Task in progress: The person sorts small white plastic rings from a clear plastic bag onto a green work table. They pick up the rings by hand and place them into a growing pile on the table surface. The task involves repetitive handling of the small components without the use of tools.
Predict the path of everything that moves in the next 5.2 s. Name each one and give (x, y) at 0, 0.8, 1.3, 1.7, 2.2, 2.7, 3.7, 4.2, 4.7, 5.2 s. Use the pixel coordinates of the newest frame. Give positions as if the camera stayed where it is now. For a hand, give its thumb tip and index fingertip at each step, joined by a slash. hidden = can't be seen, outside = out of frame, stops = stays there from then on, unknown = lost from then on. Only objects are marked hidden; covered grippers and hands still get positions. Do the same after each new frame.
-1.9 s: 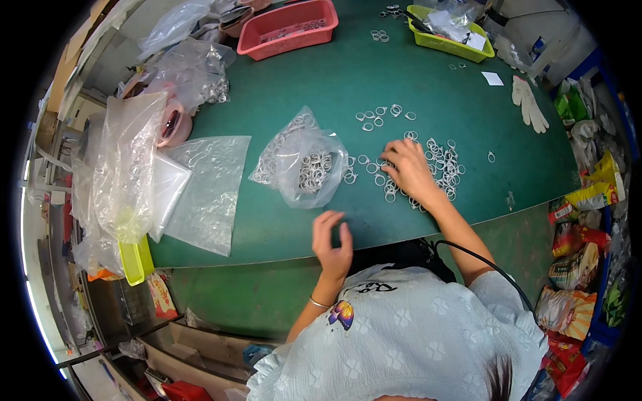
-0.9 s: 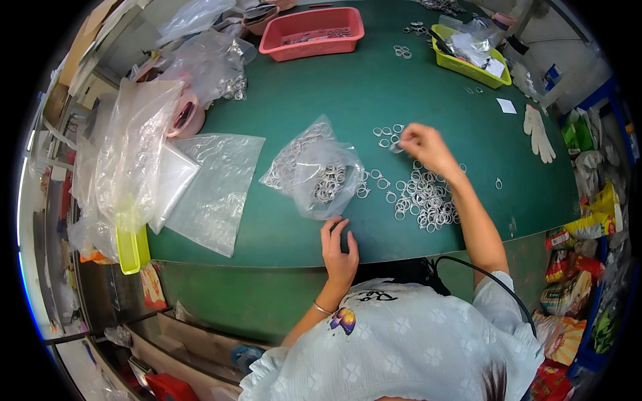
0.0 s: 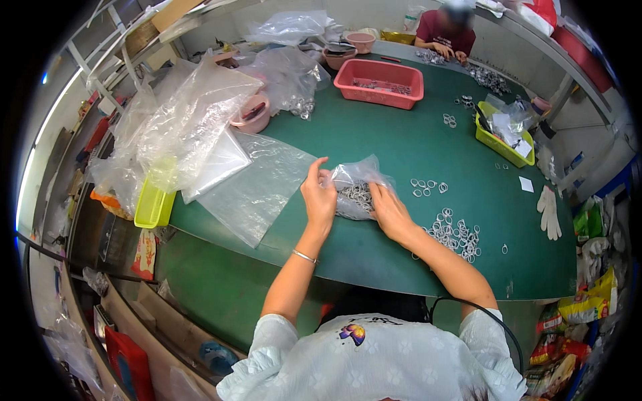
pile of small white rings: (451, 237) (451, 237) (451, 237) (445, 249) stops
left hand: (330, 178)/(326, 158) (379, 218)/(382, 198) (412, 247)/(405, 224) (417, 238)/(411, 217) (435, 223)/(430, 203) (421, 261)/(423, 236) (354, 245)/(330, 223) (364, 208)/(336, 180) (348, 223)/(340, 190) (357, 220)/(341, 193)
right hand: (375, 210)/(369, 181) (410, 238)/(407, 229) (432, 202)/(434, 180) (418, 224)/(412, 208) (451, 202)/(452, 188) (466, 229)/(466, 222) (480, 239)/(481, 233) (421, 219)/(422, 212) (473, 242)/(475, 242) (461, 236)/(462, 233)

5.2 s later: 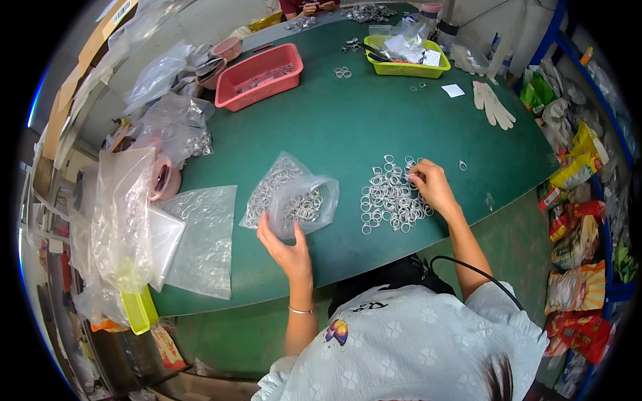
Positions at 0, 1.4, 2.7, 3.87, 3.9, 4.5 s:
left hand: (296, 225)/(265, 210) (276, 269)/(256, 262) (285, 264)/(276, 256) (289, 266)/(283, 258) stops
right hand: (410, 178)/(409, 174) (407, 169)/(411, 166) (398, 180)/(402, 175) (366, 179)/(366, 175) (377, 178)/(377, 173) (394, 173)/(398, 169)

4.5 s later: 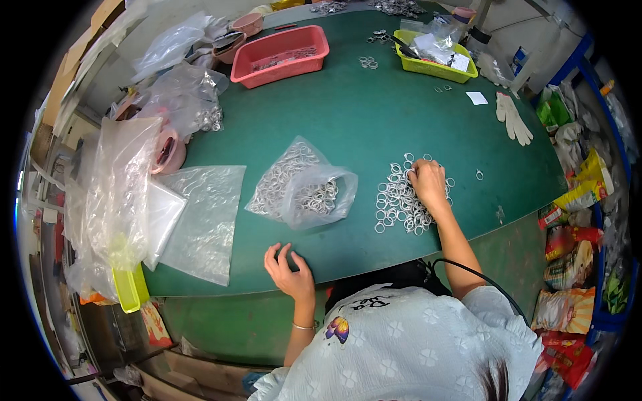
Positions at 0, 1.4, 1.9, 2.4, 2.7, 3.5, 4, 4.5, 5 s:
right hand: (410, 173)/(414, 169) (398, 159)/(401, 155) (349, 184)/(351, 179) (347, 191)/(345, 186) (388, 167)/(386, 164) (349, 197)/(348, 190) (385, 185)/(388, 179) (353, 203)/(353, 196) (399, 186)/(401, 182)

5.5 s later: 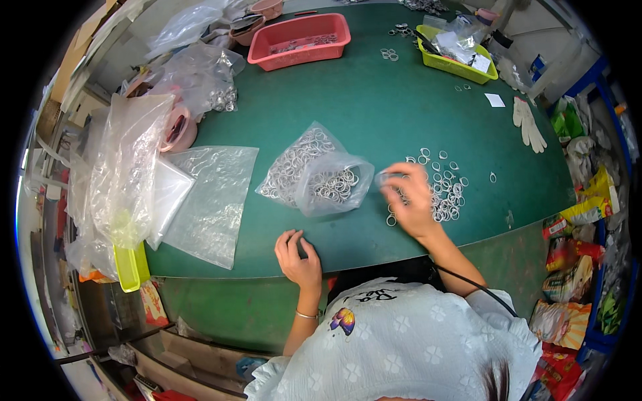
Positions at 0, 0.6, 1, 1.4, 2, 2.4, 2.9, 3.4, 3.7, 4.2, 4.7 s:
right hand: (382, 189)/(383, 182) (411, 188)/(416, 182) (408, 181)/(413, 175) (406, 181)/(410, 176) (391, 178)/(393, 171) (404, 184)/(408, 178) (407, 180)/(406, 174) (394, 189)/(396, 179) (395, 203)/(397, 197) (394, 208)/(394, 203) (368, 191)/(367, 180)

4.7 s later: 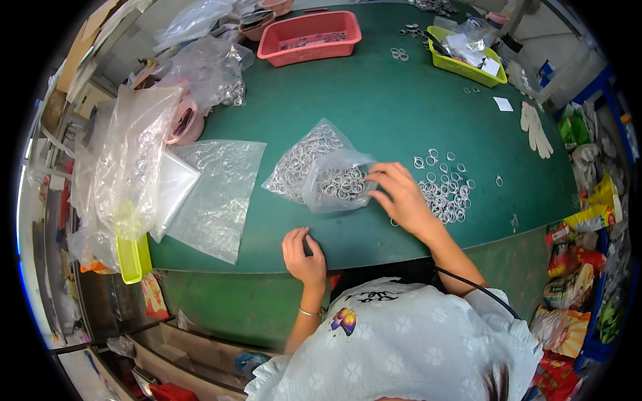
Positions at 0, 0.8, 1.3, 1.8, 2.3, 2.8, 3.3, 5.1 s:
right hand: (376, 190)/(375, 179) (397, 222)/(396, 215) (377, 187)/(379, 178) (415, 208)/(415, 199) (415, 207)/(413, 201) (402, 192)/(405, 184) (415, 186)/(415, 179) (422, 176)/(424, 173)

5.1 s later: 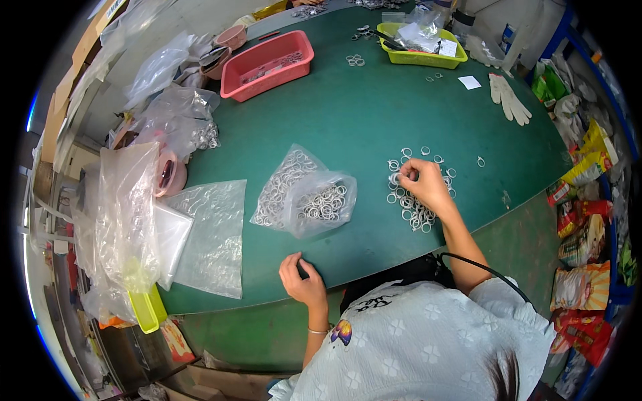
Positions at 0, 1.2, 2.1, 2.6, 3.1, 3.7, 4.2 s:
right hand: (400, 178)/(401, 174) (356, 192)/(355, 184) (407, 166)/(409, 162) (338, 209)/(335, 201) (403, 156)/(404, 150) (412, 166)/(419, 160) (417, 159)/(425, 149)

